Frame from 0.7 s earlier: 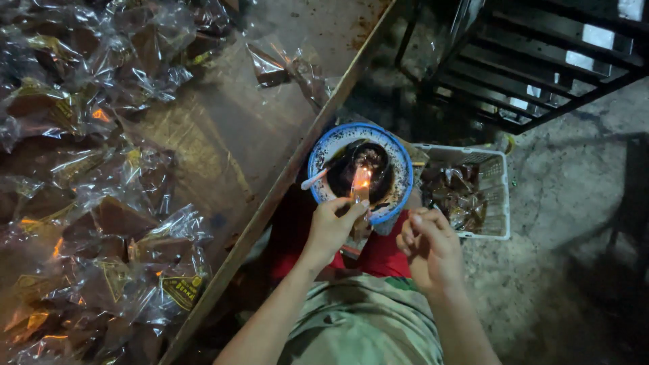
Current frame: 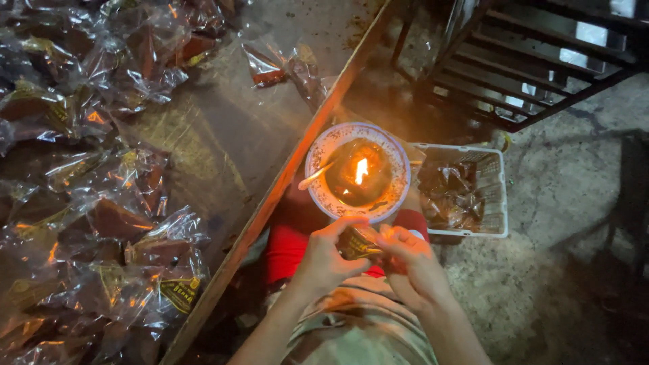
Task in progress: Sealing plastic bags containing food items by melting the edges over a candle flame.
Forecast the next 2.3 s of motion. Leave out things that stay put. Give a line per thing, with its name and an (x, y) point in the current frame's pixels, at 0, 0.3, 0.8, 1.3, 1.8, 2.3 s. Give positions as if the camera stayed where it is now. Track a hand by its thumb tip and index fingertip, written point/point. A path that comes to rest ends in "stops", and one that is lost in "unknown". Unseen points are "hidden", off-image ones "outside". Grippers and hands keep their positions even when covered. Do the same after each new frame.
clear bag of brown food with yellow label: (359, 241) (381, 268) hidden hidden hidden hidden
clear bag of brown food: (266, 67) (266, 67) (266, 67) (227, 70) (356, 229) (364, 232)
left hand: (365, 260)/(369, 224) (374, 283)/(396, 250) (248, 115)/(265, 93) (237, 79)/(225, 72) (346, 224)/(350, 210) (351, 225)/(355, 219)
right hand: (378, 240)/(391, 247) (405, 248)/(368, 245) (453, 228)/(440, 233) (453, 246)/(451, 248) (368, 232)/(370, 218) (390, 230)/(377, 216)

